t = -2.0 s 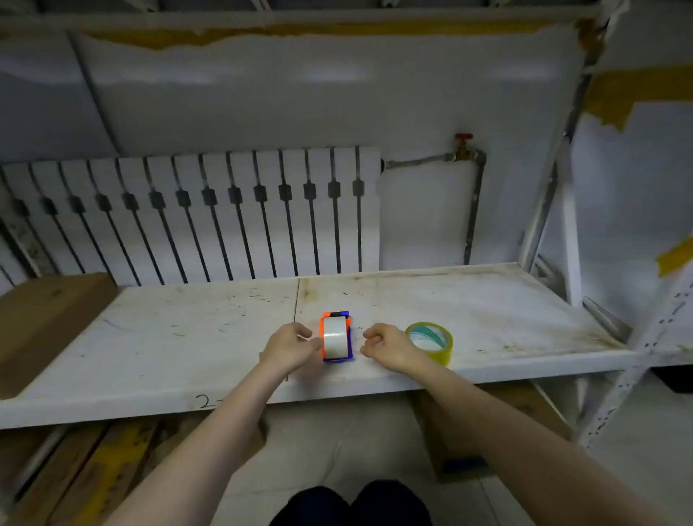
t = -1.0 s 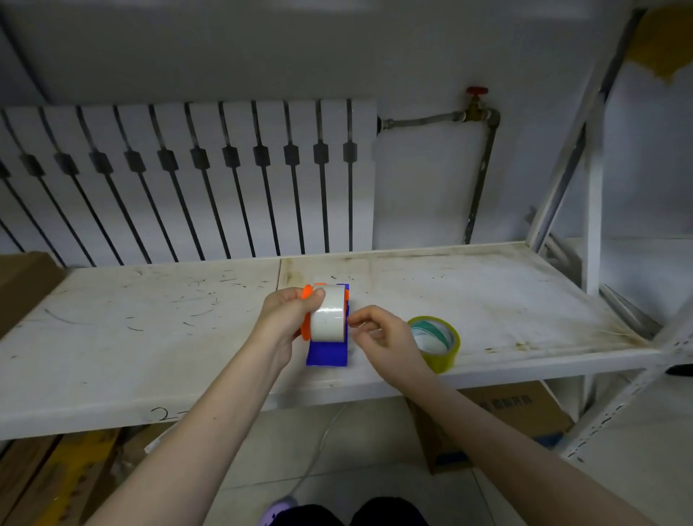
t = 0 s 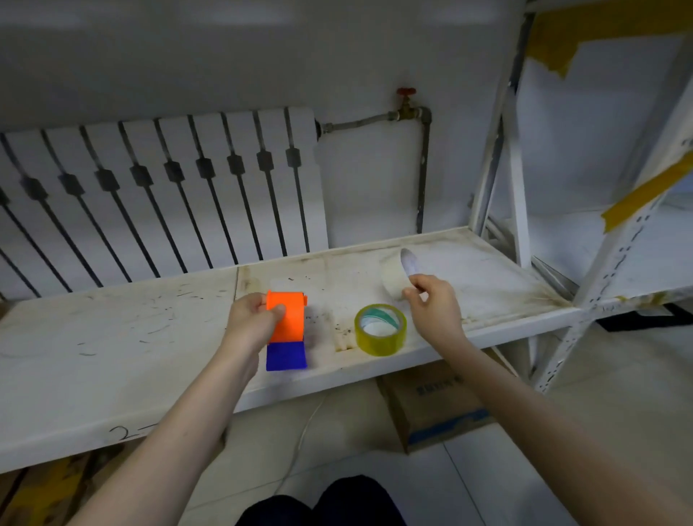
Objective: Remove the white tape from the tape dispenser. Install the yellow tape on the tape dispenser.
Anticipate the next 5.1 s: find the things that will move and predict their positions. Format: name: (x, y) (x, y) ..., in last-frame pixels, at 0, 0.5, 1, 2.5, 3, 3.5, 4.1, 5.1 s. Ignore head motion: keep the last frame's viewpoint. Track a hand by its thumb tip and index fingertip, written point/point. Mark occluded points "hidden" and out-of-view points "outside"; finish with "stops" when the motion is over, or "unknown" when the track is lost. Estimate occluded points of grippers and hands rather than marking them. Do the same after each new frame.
orange and blue tape dispenser: (286, 328) (310, 319) (305, 317) (259, 299) (259, 303) (260, 300) (261, 302) (281, 322)
white tape roll: (398, 273) (436, 300) stops
yellow tape roll: (380, 329) (380, 329) (377, 325) (301, 301) (292, 304) (282, 302) (282, 314) (287, 344)
left hand: (282, 299)/(278, 295) (304, 314)/(305, 307) (301, 308)/(300, 302) (267, 310)/(255, 294) (266, 314)/(258, 297) (265, 303)/(264, 290) (267, 313)/(276, 301) (286, 339)/(290, 333)
right hand: (408, 288)/(405, 286) (447, 313)/(440, 306) (365, 334)/(372, 329) (316, 292)/(302, 295) (301, 292)/(291, 282) (293, 297)/(279, 279) (289, 325)/(284, 294) (290, 323)/(285, 300)

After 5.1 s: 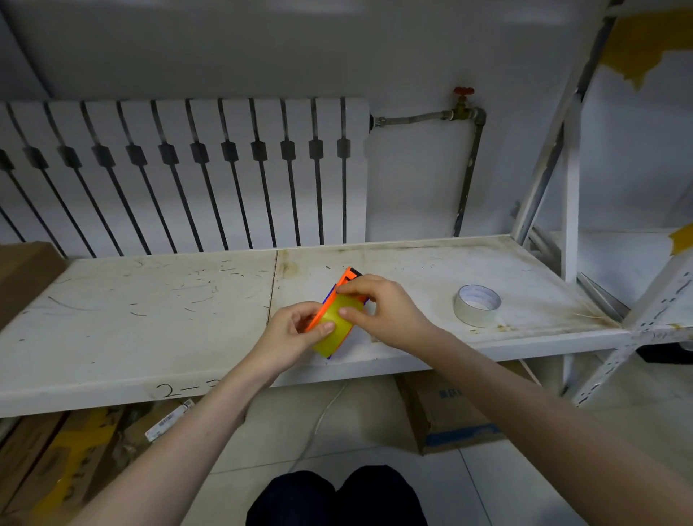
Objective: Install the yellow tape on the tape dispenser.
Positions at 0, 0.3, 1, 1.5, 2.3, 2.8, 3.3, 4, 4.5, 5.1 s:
orange and blue tape dispenser: (330, 305) (331, 330) (330, 335) (332, 336) stops
yellow tape roll: (337, 326) (329, 343) (325, 343) (315, 339) (322, 342) stops
left hand: (334, 322)/(339, 317) (334, 328)/(338, 326) (336, 325)/(337, 325) (318, 311)/(313, 313) (317, 317)/(312, 316) (321, 313)/(319, 316) (322, 311)/(321, 316) (319, 320)/(316, 320) (322, 311)/(321, 319) (322, 314)/(320, 318)
right hand: (340, 306)/(336, 285) (342, 321)/(332, 317) (341, 314)/(333, 307) (344, 336)/(326, 309) (347, 328)/(334, 317) (347, 325)/(338, 321) (343, 327)/(331, 307) (346, 322)/(332, 310) stops

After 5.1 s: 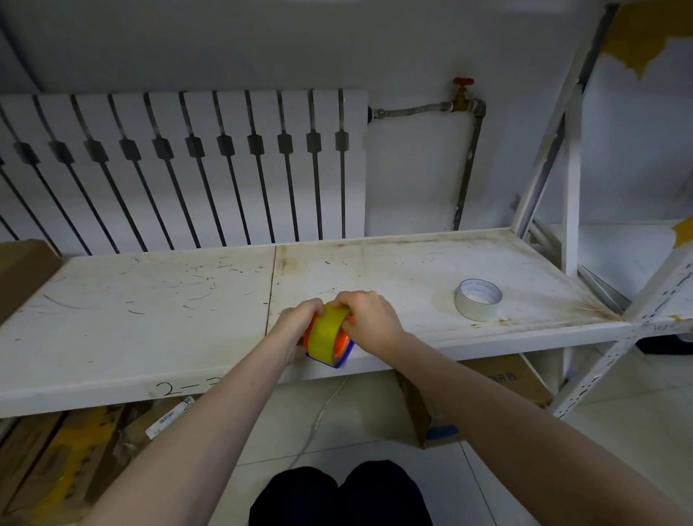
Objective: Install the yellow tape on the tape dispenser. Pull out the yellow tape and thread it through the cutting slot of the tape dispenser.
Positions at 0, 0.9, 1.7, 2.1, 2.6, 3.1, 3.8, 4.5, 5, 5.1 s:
yellow tape roll: (327, 334) (328, 334) (327, 334) (327, 335) (329, 335) (329, 336) (338, 343) (324, 337) (319, 328) (318, 327)
left hand: (323, 310)/(320, 314) (320, 318)/(320, 318) (320, 318)/(321, 317) (320, 328)/(319, 322) (323, 311)/(321, 315) (318, 324)/(319, 320) (347, 353)/(337, 342) (351, 371)/(327, 326) (342, 342)/(313, 311) (335, 333)/(309, 315)
right hand: (346, 316)/(331, 303) (348, 315)/(330, 302) (350, 313)/(330, 300) (349, 313)/(333, 299) (349, 315)/(333, 301) (351, 314)/(330, 302) (334, 319)/(329, 315) (332, 311)/(324, 298) (328, 300)/(330, 313) (326, 304)/(330, 316)

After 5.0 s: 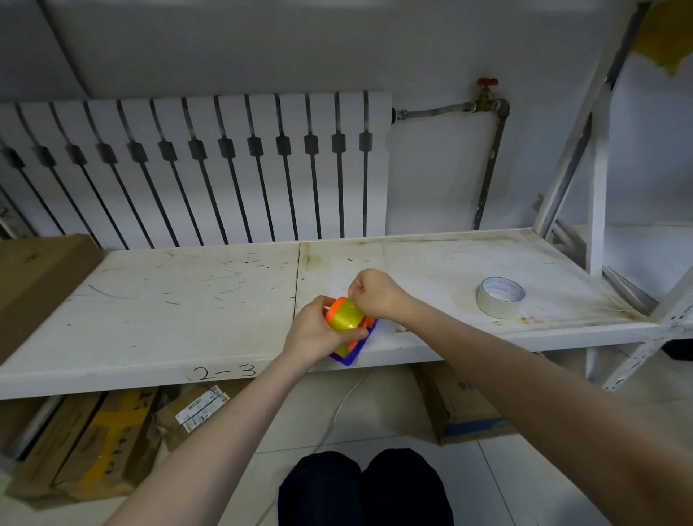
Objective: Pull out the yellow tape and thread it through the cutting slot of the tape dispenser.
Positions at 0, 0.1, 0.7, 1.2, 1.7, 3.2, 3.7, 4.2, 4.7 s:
yellow tape roll: (346, 320) (345, 319) (345, 324) (345, 322) (347, 321) (347, 324) (343, 329) (336, 329) (327, 327)
left hand: (368, 333)/(340, 304) (361, 325)/(337, 307) (337, 338)/(331, 310) (340, 338)/(337, 305) (342, 339)/(334, 301) (366, 324)/(351, 304) (359, 329)/(345, 303) (353, 328)/(342, 306) (341, 331)/(332, 311)
right hand: (355, 293)/(357, 306) (353, 297)/(357, 308) (350, 295)/(352, 305) (347, 291)/(350, 295) (387, 279)/(387, 282) (359, 260)/(357, 256) (411, 292)/(416, 286) (404, 311)/(410, 305) (396, 283)/(399, 281)

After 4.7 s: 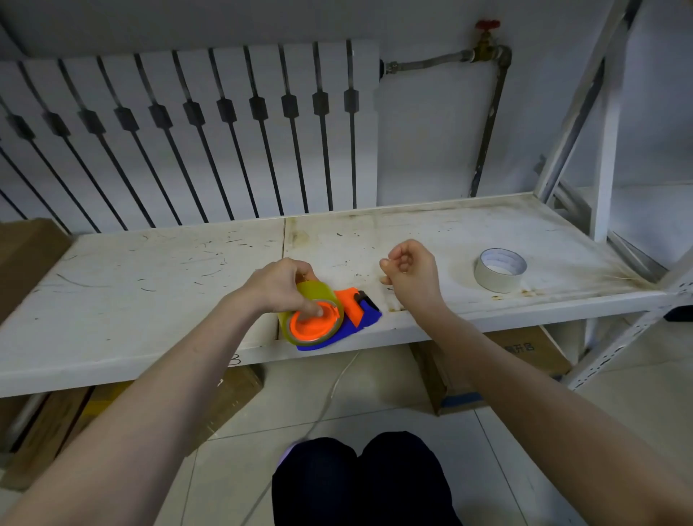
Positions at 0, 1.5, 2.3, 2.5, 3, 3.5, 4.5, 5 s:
orange and blue tape dispenser: (332, 317) (335, 313) (336, 317) (337, 318) (339, 317) (337, 311) (349, 309) (372, 300)
yellow tape roll: (313, 313) (283, 297) (281, 297) (280, 297) (286, 295) (294, 304) (300, 297) (313, 299)
left hand: (328, 317)/(318, 295) (343, 305)/(349, 293) (349, 321)/(347, 312) (348, 320)/(345, 311) (338, 311)/(336, 316) (331, 319)/(331, 317) (376, 329)/(366, 300) (403, 305)/(383, 272)
right hand: (387, 261)/(390, 259) (384, 293)/(393, 286) (382, 311)/(388, 305) (384, 310)/(390, 304) (381, 304)/(389, 297) (378, 298)/(381, 289) (402, 295)/(406, 291) (418, 266)/(426, 259)

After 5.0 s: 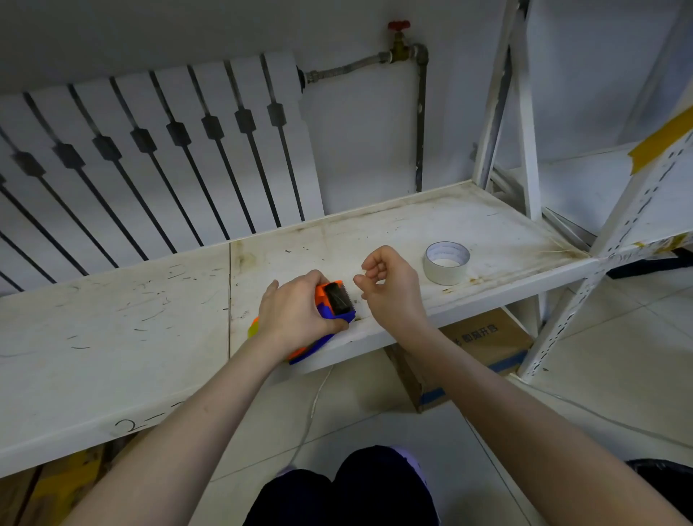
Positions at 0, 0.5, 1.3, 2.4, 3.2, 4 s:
orange and blue tape dispenser: (319, 318) (328, 298) (322, 298) (306, 308) (297, 299) (392, 254)
yellow tape roll: (256, 329) hidden hidden (293, 322) (306, 322) (392, 268)
left hand: (350, 318)/(327, 286) (355, 307)/(323, 281) (350, 313)/(321, 277) (330, 310)/(298, 277) (283, 257)/(267, 274) (316, 258)/(305, 258)
right hand: (358, 276)/(364, 268) (352, 260)/(358, 252) (347, 268)/(354, 264) (329, 296)/(320, 297) (298, 371)/(319, 276) (376, 286)/(412, 250)

